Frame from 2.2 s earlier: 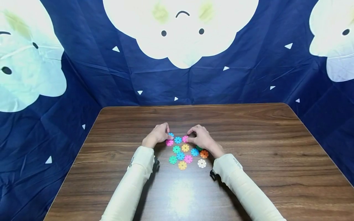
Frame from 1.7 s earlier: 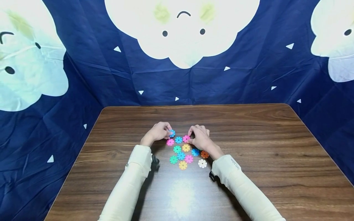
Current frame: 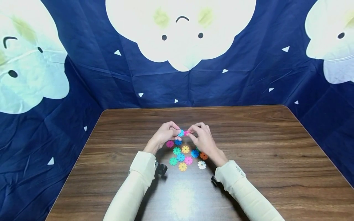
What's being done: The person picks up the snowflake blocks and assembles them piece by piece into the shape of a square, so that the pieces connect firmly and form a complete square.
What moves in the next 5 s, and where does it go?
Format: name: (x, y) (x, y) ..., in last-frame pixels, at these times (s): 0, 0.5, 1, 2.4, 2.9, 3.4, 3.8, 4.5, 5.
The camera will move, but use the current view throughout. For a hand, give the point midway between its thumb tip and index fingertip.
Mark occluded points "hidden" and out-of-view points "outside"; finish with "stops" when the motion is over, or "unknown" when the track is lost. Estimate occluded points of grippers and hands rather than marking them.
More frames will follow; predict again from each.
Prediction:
blue snowflake block: (181, 133) (180, 134) (171, 131) (171, 132) (174, 133) (176, 135) (177, 135) (177, 136) (177, 142)
pink snowflake block: (187, 133) (185, 133) (176, 131) (176, 131) (179, 132) (181, 135) (182, 135) (182, 135) (182, 139)
blue snowflake block: (178, 142) (178, 142) (178, 142) (185, 135) (187, 134) (187, 136) stops
left hand: (175, 131) (174, 131) (165, 129) (165, 130) (168, 131) (170, 133) (171, 133) (171, 133) (179, 138)

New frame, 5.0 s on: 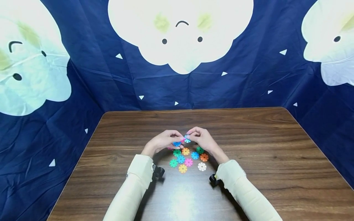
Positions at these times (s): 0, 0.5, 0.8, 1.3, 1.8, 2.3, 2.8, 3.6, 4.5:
pink snowflake block: hidden (207, 146) (207, 146) (208, 143) (197, 135) (195, 136) (193, 138) (192, 138) (188, 135)
right hand: (183, 136) (196, 137) (202, 146) (203, 145) (192, 135) (190, 137) (188, 140) (186, 139) (196, 150)

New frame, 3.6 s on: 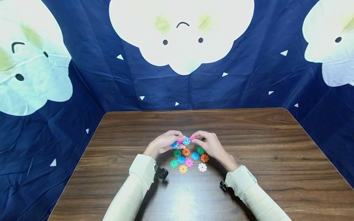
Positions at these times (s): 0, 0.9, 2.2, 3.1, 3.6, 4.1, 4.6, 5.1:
blue snowflake block: (175, 145) (172, 145) (173, 146) (174, 147) (176, 154) (176, 160) (177, 159) (176, 157)
pink snowflake block: (180, 142) (177, 141) (179, 143) (180, 144) (181, 150) (180, 155) (180, 153) (178, 150)
blue snowflake block: (186, 141) (183, 139) (185, 142) (185, 144) (186, 148) (184, 150) (182, 147) (181, 146)
pink snowflake block: (192, 138) (189, 136) (191, 140) (191, 143) (190, 144) (189, 146) (184, 142) (182, 141)
green snowflake block: (200, 150) (201, 151) (198, 140) (196, 142) (195, 141) (192, 141) (186, 136) (184, 136)
left hand: (180, 139) (177, 137) (180, 141) (180, 142) (184, 144) (184, 145) (180, 141) (178, 138)
right hand: (187, 140) (197, 151) (192, 139) (191, 141) (190, 139) (188, 138) (189, 154) (192, 156)

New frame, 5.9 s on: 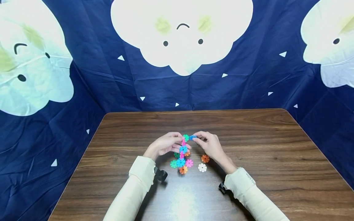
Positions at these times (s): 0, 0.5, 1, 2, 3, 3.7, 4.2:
orange snowflake block: (205, 158) (205, 158) (205, 158) (205, 158) (205, 158) (203, 149) (199, 143)
right hand: (188, 138) (188, 140) (187, 142) (187, 140) (200, 159) (197, 150) (194, 142)

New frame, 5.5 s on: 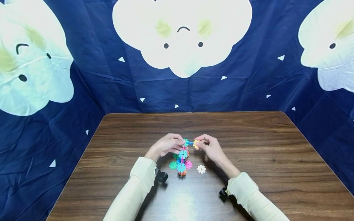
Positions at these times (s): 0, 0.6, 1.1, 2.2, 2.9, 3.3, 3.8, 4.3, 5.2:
blue snowflake block: (181, 168) (180, 167) (180, 167) (178, 164) (180, 165) (179, 166) (180, 165) (180, 165) (176, 161)
pink snowflake block: (182, 161) (181, 160) (182, 160) (180, 157) (180, 158) (180, 160) (181, 159) (180, 159) (176, 155)
blue snowflake block: (183, 154) (182, 153) (182, 153) (180, 151) (181, 152) (182, 153) (182, 152) (181, 152) (176, 149)
pink snowflake block: (184, 148) (183, 147) (183, 147) (181, 145) (182, 146) (182, 147) (182, 146) (181, 146) (176, 143)
green snowflake block: (186, 142) (185, 141) (185, 141) (183, 139) (183, 140) (184, 142) (184, 141) (183, 140) (178, 138)
blue snowflake block: (190, 143) (190, 143) (189, 142) (188, 140) (188, 141) (188, 143) (188, 141) (187, 141) (182, 138)
orange snowflake block: (196, 144) (196, 143) (195, 143) (194, 141) (195, 142) (195, 143) (194, 143) (193, 142) (188, 138)
left hand: (179, 143) (178, 143) (178, 143) (176, 141) (178, 142) (178, 143) (178, 142) (177, 142) (172, 140)
right hand: (191, 142) (190, 141) (189, 140) (189, 139) (191, 141) (191, 143) (191, 141) (189, 141) (195, 166)

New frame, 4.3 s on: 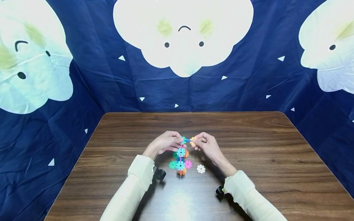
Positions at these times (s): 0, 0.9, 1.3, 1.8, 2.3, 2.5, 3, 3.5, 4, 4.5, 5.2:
blue snowflake block: (180, 165) (176, 161) (176, 161) (177, 162) (178, 163) (178, 164) (179, 165) (186, 170) (184, 170) (188, 176) (186, 178)
pink snowflake block: (180, 158) (176, 155) (176, 155) (177, 156) (178, 157) (178, 157) (179, 159) (184, 163) (183, 163) (186, 169) (183, 171)
blue snowflake block: (181, 152) (176, 149) (176, 148) (178, 150) (179, 151) (179, 151) (180, 153) (182, 156) (182, 157) (183, 162) (181, 163)
pink snowflake block: (181, 145) (176, 142) (176, 142) (179, 143) (179, 144) (180, 145) (181, 147) (181, 150) (181, 150) (181, 156) (180, 157)
green snowflake block: (183, 140) (178, 138) (179, 138) (180, 139) (182, 140) (182, 141) (183, 142) (182, 145) (182, 145) (180, 150) (179, 151)
blue snowflake block: (188, 141) (182, 138) (183, 138) (185, 139) (186, 140) (186, 141) (187, 142) (187, 143) (187, 144) (186, 148) (184, 149)
white snowflake block: (201, 169) (201, 169) (201, 168) (200, 155) (200, 141) (200, 141) (200, 143) (200, 142) (200, 143) (199, 144) (197, 146)
left hand: (177, 141) (172, 140) (172, 140) (174, 140) (175, 141) (176, 142) (176, 142) (182, 142) (185, 139) (187, 144) (185, 146)
right hand: (189, 140) (195, 166) (198, 169) (197, 156) (198, 142) (198, 142) (196, 143) (196, 143) (196, 143) (194, 145) (193, 146)

